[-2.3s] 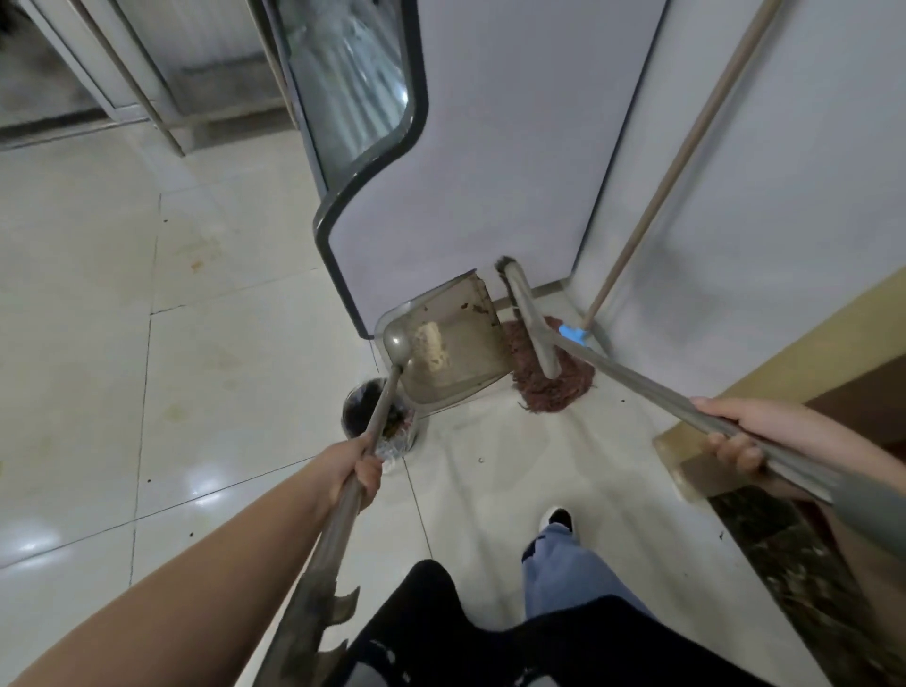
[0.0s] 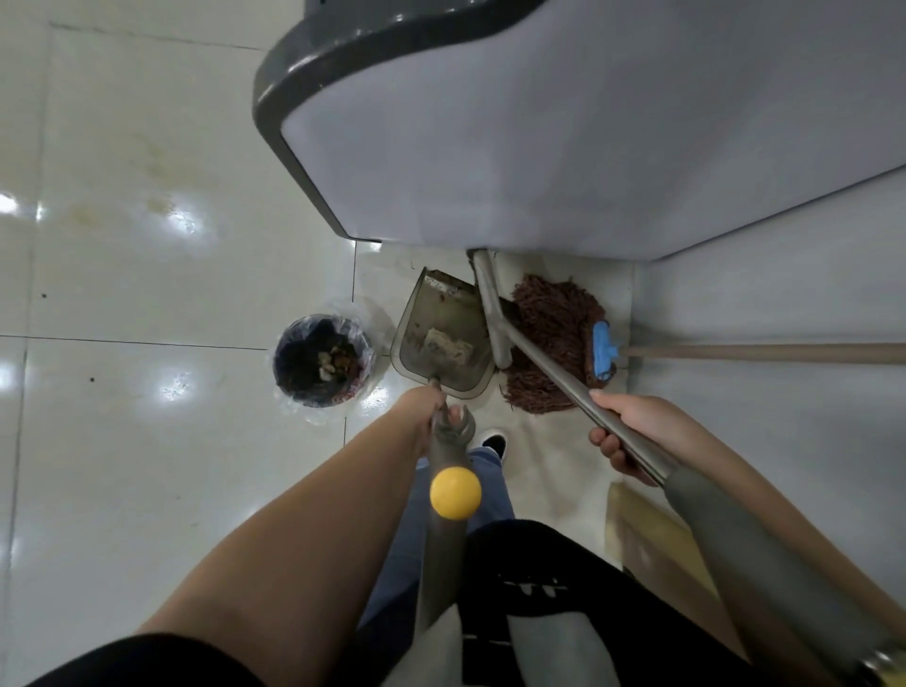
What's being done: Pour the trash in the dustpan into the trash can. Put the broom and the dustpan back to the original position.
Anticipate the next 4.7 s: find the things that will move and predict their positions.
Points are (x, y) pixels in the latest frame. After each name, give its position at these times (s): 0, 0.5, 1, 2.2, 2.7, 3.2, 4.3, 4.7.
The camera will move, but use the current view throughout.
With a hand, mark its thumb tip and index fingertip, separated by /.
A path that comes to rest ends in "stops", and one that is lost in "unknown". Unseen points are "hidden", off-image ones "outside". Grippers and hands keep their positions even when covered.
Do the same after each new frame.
gray long-handled dustpan: hidden hidden (424, 352) (393, 468) (429, 389) (451, 336) (459, 320) (459, 320)
gray broom with yellow loop: (566, 382) (569, 386) (558, 377) (421, 336) (435, 247) (478, 184) (466, 90) (456, 83)
right hand: (585, 392)/(581, 420) (588, 387)/(580, 411) (529, 328)/(536, 375) (478, 377)/(437, 424) (595, 357)/(575, 476) (684, 338)/(617, 340) outside outside/(493, 13)

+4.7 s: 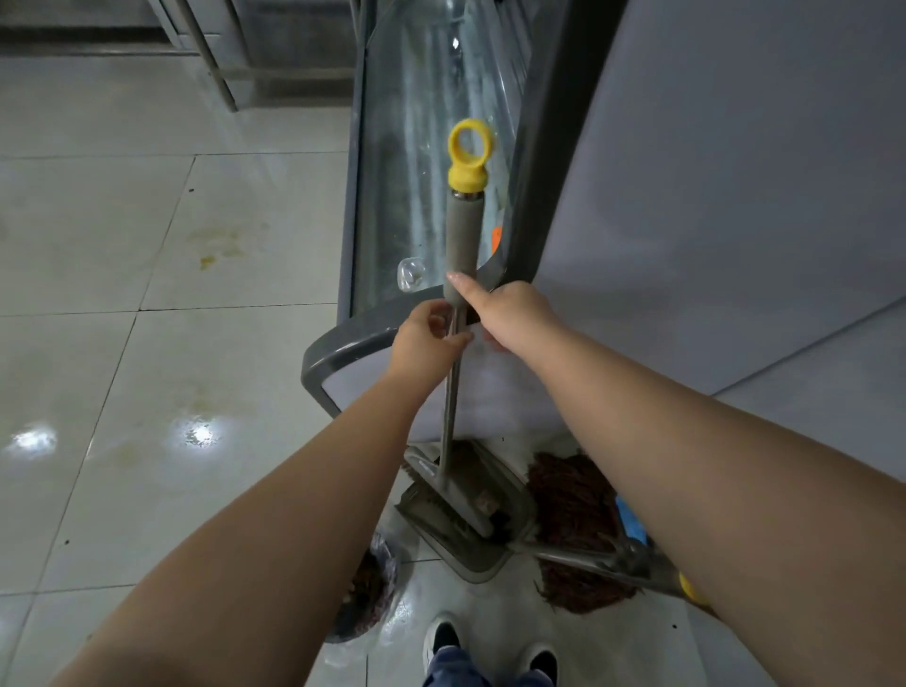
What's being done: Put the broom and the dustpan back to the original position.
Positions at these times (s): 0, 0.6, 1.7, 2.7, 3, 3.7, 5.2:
gray broom with yellow loop: (454, 354) (490, 370) (489, 426) (486, 409) stops
brown string mop with blue grip: (583, 527) (583, 527) (583, 527) (583, 527) (583, 527) outside hidden
left hand: (468, 328)/(447, 302) (518, 328)/(498, 321) (533, 396)/(494, 364) outside outside outside unknown
right hand: (447, 268)/(474, 317) (470, 260)/(483, 275) (538, 340)/(563, 367) outside outside outside unknown

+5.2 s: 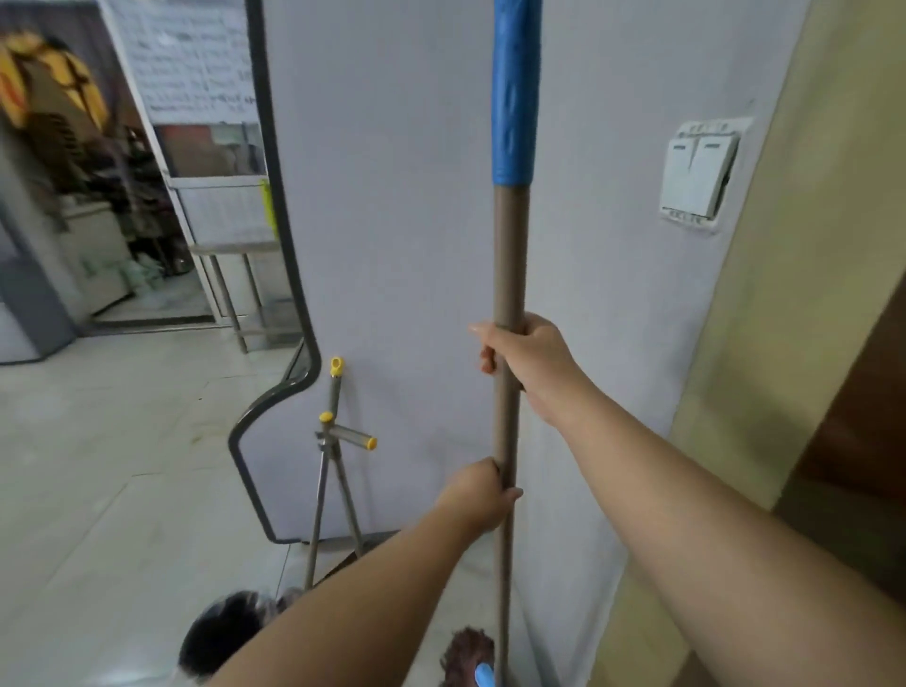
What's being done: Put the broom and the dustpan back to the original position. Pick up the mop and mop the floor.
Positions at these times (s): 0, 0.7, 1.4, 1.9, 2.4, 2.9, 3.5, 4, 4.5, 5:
brown string mop with blue grip: (471, 663) outside outside outside outside outside outside outside outside outside
left hand: (516, 484)/(494, 480) outside outside outside outside unknown
right hand: (466, 332)/(482, 339) outside outside outside outside unknown

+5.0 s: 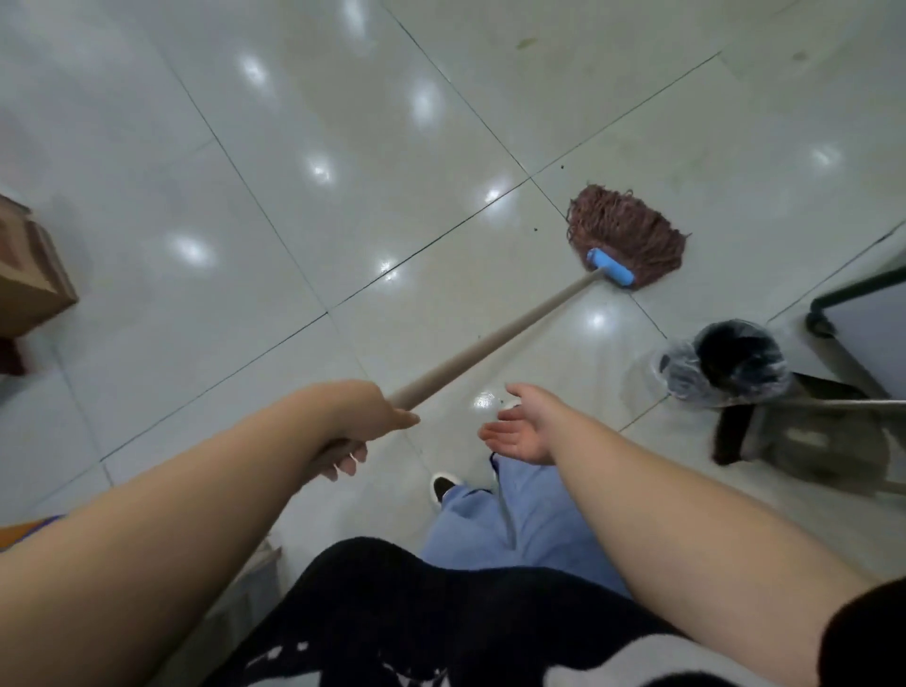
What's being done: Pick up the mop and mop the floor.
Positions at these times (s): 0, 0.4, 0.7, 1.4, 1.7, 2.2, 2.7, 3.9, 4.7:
brown string mop with blue grip: (626, 241) (571, 185) (494, 163) (423, 272) (499, 241) (756, 124) outside outside outside
left hand: (415, 419)/(365, 435) (368, 380)/(327, 404) (299, 330)/(251, 343) (207, 410)/(181, 432) (263, 380)/(238, 409) (621, 184)/(586, 209) (857, 47)/(825, 68) outside (631, 52)/(603, 59)
right hand: (497, 389)/(487, 419) (453, 288)/(436, 308) (409, 255)/(416, 256) (311, 356)/(285, 373) (368, 332)/(343, 344) (624, 190)/(615, 196) (800, 97)/(805, 85) outside (663, 75)/(654, 82)

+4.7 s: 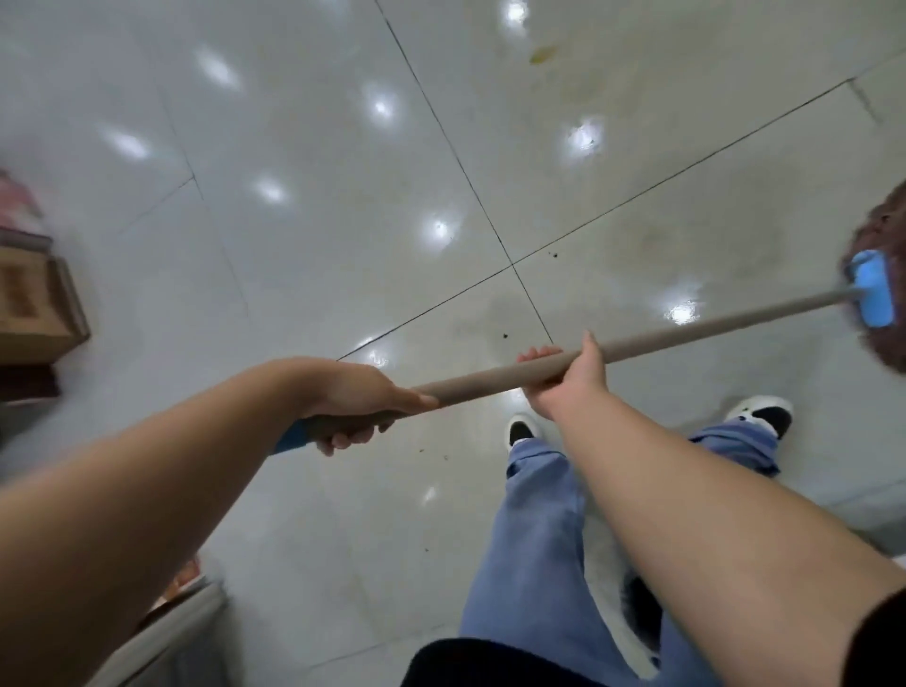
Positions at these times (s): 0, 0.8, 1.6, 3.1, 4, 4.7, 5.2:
brown string mop with blue grip: (883, 280) outside hidden hidden hidden outside outside
left hand: (437, 406)/(381, 424) outside outside outside outside outside (594, 290)/(537, 314)
right hand: (580, 325)/(552, 349) outside outside outside outside outside (694, 268)/(669, 272)

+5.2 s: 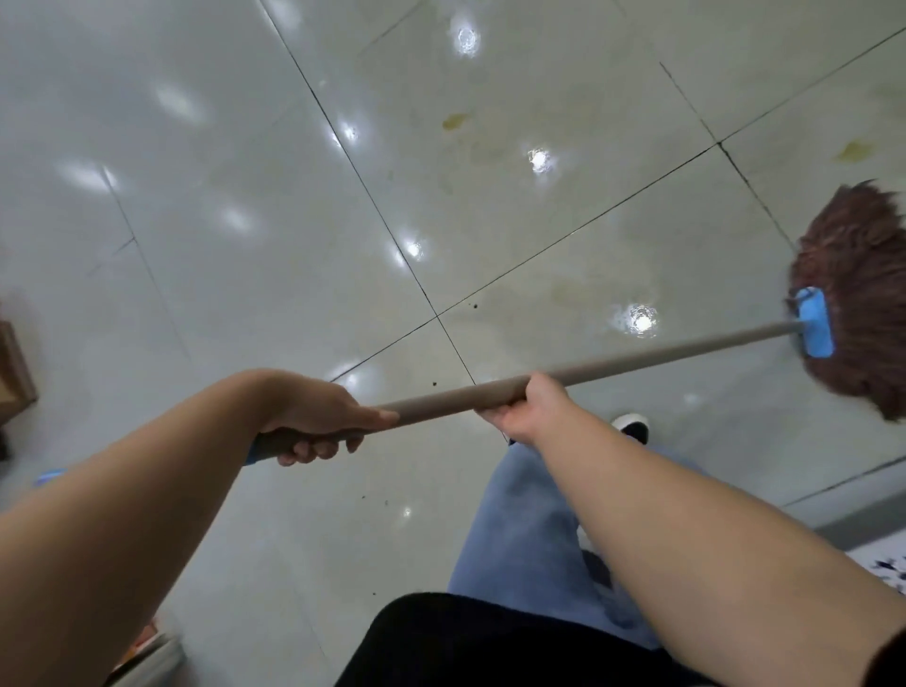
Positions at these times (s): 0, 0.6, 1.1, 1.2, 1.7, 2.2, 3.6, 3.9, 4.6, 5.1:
brown string mop with blue grip: (852, 305) outside (719, 384) (593, 420) (401, 509) (530, 534) outside (168, 550) (422, 275) (173, 369)
left hand: (394, 421)/(344, 446) (826, 420)/(757, 457) (445, 472)/(398, 496) (346, 504)/(301, 528) (113, 594)/(69, 619) (359, 621)/(314, 643) outside outside (299, 388)/(268, 422) (59, 457)/(39, 486)
right hand: (516, 369)/(494, 374) (889, 353)/(881, 353) (566, 415)/(564, 413) (481, 441)/(484, 438) (299, 503)/(305, 499) (491, 512)/(507, 501) unknown

